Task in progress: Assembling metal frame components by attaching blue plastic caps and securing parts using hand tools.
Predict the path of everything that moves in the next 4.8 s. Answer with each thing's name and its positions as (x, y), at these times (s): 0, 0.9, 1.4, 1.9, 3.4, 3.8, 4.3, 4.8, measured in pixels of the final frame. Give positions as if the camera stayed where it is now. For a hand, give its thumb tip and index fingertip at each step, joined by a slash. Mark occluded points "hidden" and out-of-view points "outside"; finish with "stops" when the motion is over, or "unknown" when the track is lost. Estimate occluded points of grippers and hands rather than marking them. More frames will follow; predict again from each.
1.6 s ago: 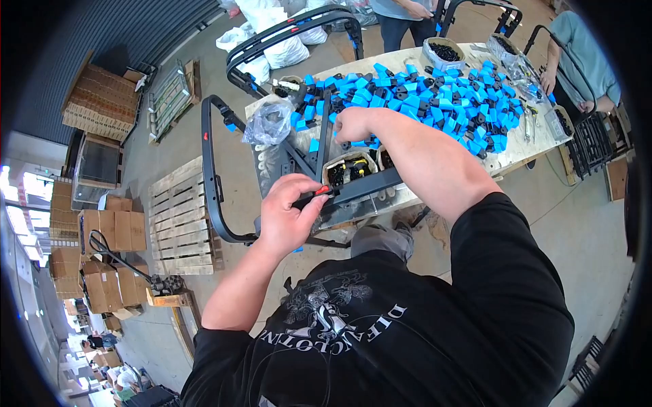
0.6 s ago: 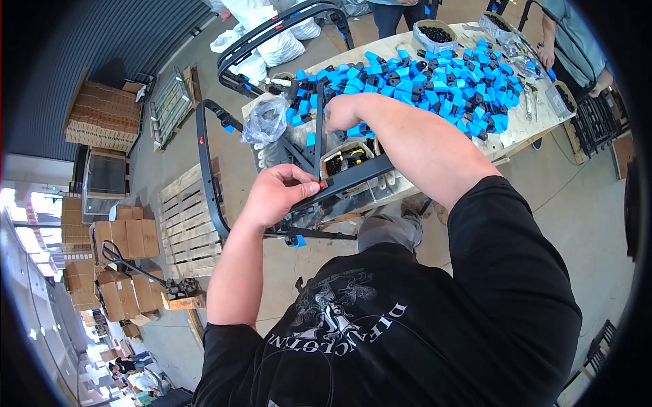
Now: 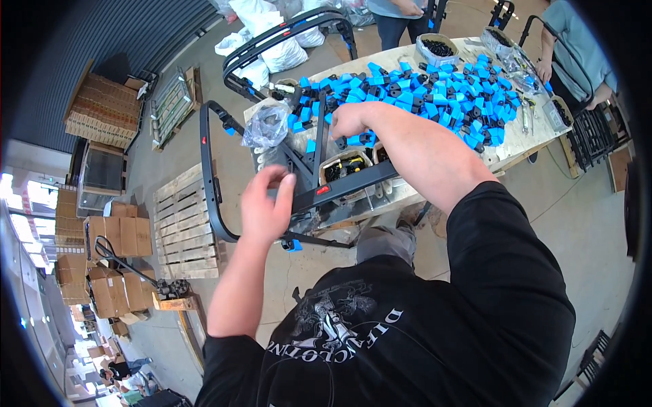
black metal U-frame with blue caps: (344, 185) (364, 251) (551, 177) (585, 129) (560, 128) stops
black metal U-frame with blue caps: (207, 165) (207, 165) (207, 165) (207, 165) (163, 216) (219, 272) (354, 256) (431, 253)
small red plastic clip: (323, 190) (322, 264) (527, 176) (573, 122) hidden hidden hidden hidden
left hand: (293, 180)/(284, 172) (265, 278)/(268, 282) (475, 214)/(455, 205) (548, 139)/(539, 138) (191, 245)/(192, 257) (287, 274)/(286, 278) (399, 317)/(372, 307) (314, 292)/(321, 298)
right hand: (333, 143)/(338, 137) (475, 202)/(477, 186) (578, 153)/(567, 155) (555, 260)/(552, 265) (469, 236)/(470, 235) (422, 238)/(426, 231) (439, 242)/(445, 235) (501, 212)/(504, 205)

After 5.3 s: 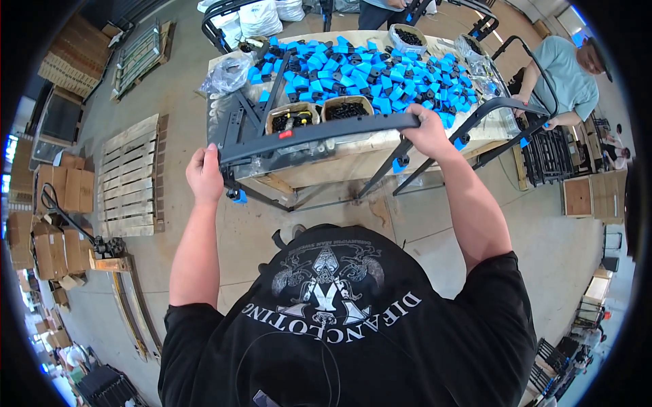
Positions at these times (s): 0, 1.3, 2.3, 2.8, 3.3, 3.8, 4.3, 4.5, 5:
black metal U-frame with blue caps: (318, 131) (315, 108) stops
yellow and black T-handle hex key: hidden (304, 142) (417, 197) (418, 155) (409, 145) (402, 145) (397, 144) (402, 144) (402, 145)
silver ratchet wrench: hidden hidden (317, 138) (335, 178) (370, 176) (378, 175) (371, 172) (371, 182) (368, 181)
left hand: (212, 146)/(216, 162) (194, 148)/(190, 146) (283, 134)/(281, 125) (351, 163)/(346, 148) (390, 158)/(375, 148) (394, 160)/(394, 159) (388, 152)/(390, 157) (385, 168)/(384, 168) (380, 169)/(376, 168)
right hand: (398, 129)/(406, 123) (301, 146)/(301, 156) (418, 197)/(414, 198) (419, 149)/(414, 154) (415, 136)/(407, 143) (409, 137)/(402, 149) (402, 136)/(396, 151) (407, 135)/(402, 155) (407, 134)/(402, 153)

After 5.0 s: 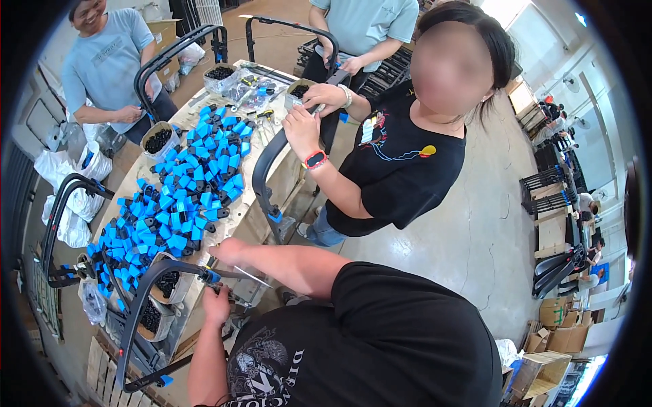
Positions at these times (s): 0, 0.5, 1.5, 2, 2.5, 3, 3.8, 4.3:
yellow and black T-handle hex key: (215, 259) (215, 259) (214, 261) (219, 250) (220, 252) (214, 253) (223, 249) (227, 249)
silver ratchet wrench: (230, 297) (230, 298) (227, 303) (218, 295) (235, 300) (224, 311) (237, 299) (238, 286)
left hand: (224, 287)/(222, 287) (223, 287)/(220, 289) (225, 290)/(224, 297) (203, 280)/(211, 282) (227, 294)/(222, 295) (215, 287)/(219, 291) (229, 285)/(231, 291) (234, 284)/(224, 287)
right hand: (208, 250)/(224, 262) (206, 251)/(222, 262) (208, 257)/(219, 259) (210, 263)/(224, 263) (210, 265)/(222, 264) (206, 264)/(218, 259) (213, 263)/(229, 256) (236, 277)/(247, 273)

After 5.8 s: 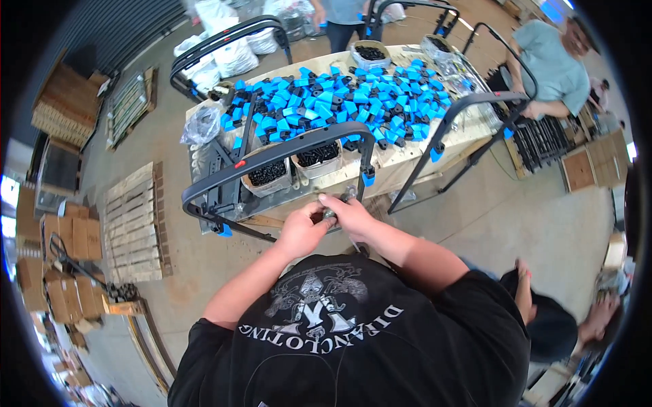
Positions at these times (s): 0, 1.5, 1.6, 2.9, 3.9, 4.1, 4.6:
yellow and black T-handle hex key: (346, 209) (209, 233) stops
silver ratchet wrench: (329, 215) (268, 242) (266, 241) (231, 258) (229, 242) (238, 232) (240, 256)
left hand: (332, 221)/(332, 207) (209, 226)/(210, 228) stops
right hand: (323, 197)/(320, 199) (260, 247)/(266, 248) (257, 246)/(262, 247) (225, 238)/(229, 239) (221, 241)/(225, 249) (231, 246)/(236, 249) (232, 240)/(236, 241)

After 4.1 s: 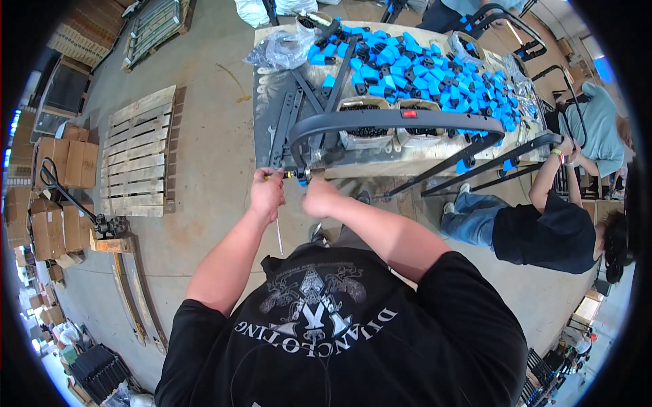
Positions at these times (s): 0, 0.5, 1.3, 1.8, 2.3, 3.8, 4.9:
silver ratchet wrench: (310, 183) (309, 214) (307, 206) (311, 184) (298, 203) (313, 182) (310, 196)
left hand: (277, 171)/(273, 175) (279, 169)/(274, 173) (277, 172)/(272, 175) (279, 169)/(275, 173) (276, 170)/(271, 174) (279, 170)/(274, 175) (285, 189)/(263, 179)
right hand: (299, 200)/(301, 204) (304, 192)/(306, 194) (304, 202)/(307, 203) (310, 194)/(313, 194) (295, 189)/(294, 198) (305, 200)/(311, 197) (297, 220)/(313, 204)

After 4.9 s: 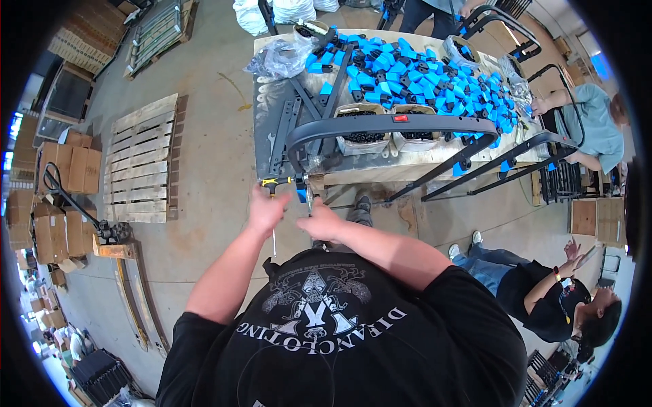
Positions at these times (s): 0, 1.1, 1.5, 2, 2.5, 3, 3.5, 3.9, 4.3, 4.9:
black metal U-frame with blue caps: (392, 123) (392, 123) (392, 123) (392, 123) (383, 127) (392, 136) (392, 133) (386, 137) (388, 142) (391, 123)
yellow and black T-handle hex key: (272, 187) (219, 188) (327, 202) (365, 139) (364, 115) (364, 115) (364, 115) (364, 115) (364, 115) hidden
silver ratchet wrench: (310, 201) (409, 210) (382, 141) (397, 144) hidden hidden hidden hidden hidden hidden
left hand: (285, 194)/(265, 184) (234, 195)/(239, 200) (324, 214)/(327, 218) (355, 155)/(347, 157) (285, 175)/(271, 179) (294, 196)/(280, 197) (296, 179)/(271, 176) (303, 198)/(289, 184) (303, 187)/(295, 175) (275, 127)/(270, 124)
right hand: (297, 224)/(313, 209) (398, 216)/(399, 216) (378, 153)/(383, 150) (445, 201)/(446, 200) (445, 161)/(453, 162) (449, 174)/(455, 182) (449, 173)/(450, 167) (446, 185)/(455, 161) (444, 172)/(451, 157) (482, 126)/(486, 112)

